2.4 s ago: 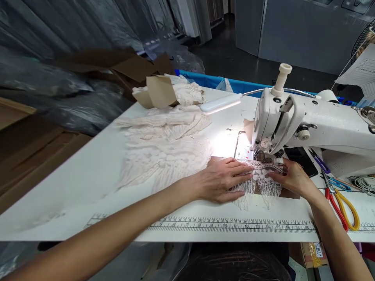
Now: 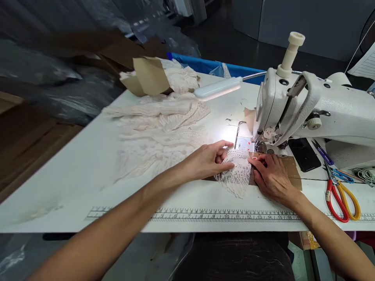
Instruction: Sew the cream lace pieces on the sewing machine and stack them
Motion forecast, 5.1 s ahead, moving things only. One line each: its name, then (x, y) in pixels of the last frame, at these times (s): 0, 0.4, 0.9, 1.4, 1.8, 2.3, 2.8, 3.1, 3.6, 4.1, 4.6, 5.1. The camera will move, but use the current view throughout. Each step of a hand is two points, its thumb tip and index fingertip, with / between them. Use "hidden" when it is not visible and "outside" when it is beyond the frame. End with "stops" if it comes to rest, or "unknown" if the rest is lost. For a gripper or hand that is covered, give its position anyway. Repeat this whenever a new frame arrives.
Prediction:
cream fringed lace piece: (237, 170) (237, 170) (236, 169) (234, 169) (234, 171) (240, 174) (237, 173) (238, 173) (236, 179) stops
left hand: (234, 165)/(234, 148) (234, 164)/(234, 149) (234, 165)/(234, 149) (231, 153)/(232, 143) (223, 153)/(229, 145) (242, 168)/(244, 163) (236, 155)/(228, 158) (238, 158)/(233, 162) (246, 171)/(247, 150) (245, 166)/(248, 148) stops
right hand: (256, 169)/(248, 159) (259, 173)/(246, 166) (257, 176)/(246, 170) (258, 176)/(246, 169) (257, 176)/(246, 171) (252, 162)/(241, 156) (254, 164)/(243, 155) (248, 164)/(246, 152) (244, 167)/(242, 151) (247, 165)/(245, 148) stops

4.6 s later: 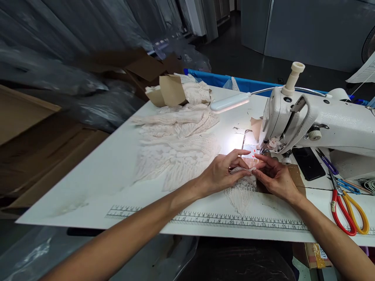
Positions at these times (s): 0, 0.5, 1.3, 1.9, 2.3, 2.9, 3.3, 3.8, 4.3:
cream fringed lace piece: (243, 185) (243, 183) (244, 183) (246, 182) (249, 182) (253, 179) (252, 177) (251, 173) (251, 174)
left hand: (251, 171)/(253, 154) (251, 170)/(253, 154) (251, 169)/(251, 155) (251, 161)/(252, 154) (254, 167)/(257, 168) (255, 170)/(257, 163) (254, 170)/(257, 163) (255, 168)/(258, 160) (255, 169)/(256, 163)
right hand: (253, 171)/(250, 156) (254, 169)/(251, 157) (255, 168)/(252, 156) (262, 187)/(251, 182) (261, 187)/(251, 181) (264, 179)/(254, 174) (265, 179)/(254, 170) stops

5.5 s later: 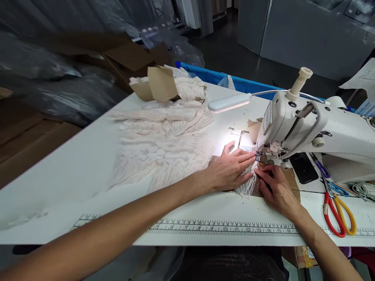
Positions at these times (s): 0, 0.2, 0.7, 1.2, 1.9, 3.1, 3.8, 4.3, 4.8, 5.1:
cream fringed lace piece: (248, 176) (249, 175) (250, 166) (252, 167) (251, 167) (252, 163) (251, 164) (250, 161) stops
left hand: (253, 173)/(257, 163) (253, 171)/(256, 161) (252, 164)/(253, 152) (246, 175)/(246, 179) (247, 170)/(254, 174) (248, 166)/(254, 167) (252, 175)/(256, 177) (254, 177)/(252, 179) (249, 177)/(252, 176) (250, 177)/(253, 175)
right hand: (261, 181)/(252, 170) (261, 180)/(253, 168) (268, 175)/(262, 167) (256, 193)/(246, 182) (258, 190)/(249, 184) (273, 169)/(267, 171) (264, 176)/(255, 168) (261, 177)/(253, 169) (260, 176)/(254, 165) (269, 171)/(261, 163)

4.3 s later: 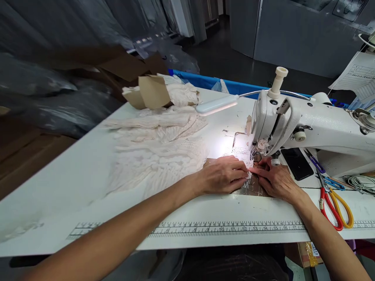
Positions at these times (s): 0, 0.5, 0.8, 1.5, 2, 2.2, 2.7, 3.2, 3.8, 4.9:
cream fringed lace piece: (244, 161) (244, 161) (243, 158) (246, 159) (245, 160) (245, 160) (245, 160) (244, 161) (244, 159) (240, 152)
left hand: (248, 176)/(246, 179) (244, 176)/(247, 176) (244, 176)/(248, 174) (248, 172)/(248, 175) (248, 169)/(249, 172) (249, 173)/(250, 176) (248, 176)/(249, 177) (248, 176)/(246, 179) (245, 183)/(245, 182) (241, 177)/(246, 169)
right hand: (257, 176)/(248, 169) (256, 175)/(250, 165) (263, 170)/(256, 162) (267, 169)/(258, 169) (257, 185)/(243, 179) (258, 186)/(244, 181) (260, 177)/(248, 174) (259, 174)/(249, 166) (258, 177)/(246, 171) (256, 176)/(248, 164)

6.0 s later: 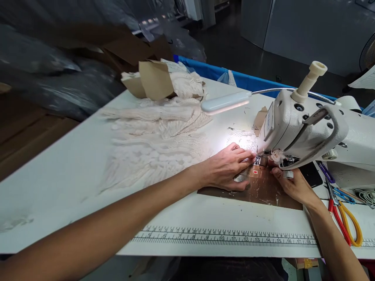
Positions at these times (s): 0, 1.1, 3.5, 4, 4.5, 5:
cream fringed lace piece: (177, 158) (177, 158) (177, 158) (183, 164) (232, 197) (244, 185)
left hand: (249, 180)/(248, 168) (252, 175)/(255, 159) (219, 136)/(223, 123) (182, 166)/(178, 174) (237, 194)/(238, 199) (227, 173)/(224, 174)

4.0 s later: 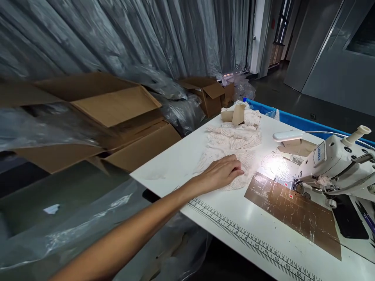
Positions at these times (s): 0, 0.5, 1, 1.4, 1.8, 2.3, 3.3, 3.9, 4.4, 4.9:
cream fringed lace piece: (237, 171) (271, 208) (277, 205) (288, 208) (289, 210) (283, 205) (269, 199) stops
left hand: (243, 171)/(237, 176) (282, 203)/(281, 210) (270, 187)/(266, 187) (276, 195)/(270, 194) (281, 196)/(282, 194) (287, 206)/(284, 192) (274, 192)/(273, 180) (279, 195)/(273, 180) stops

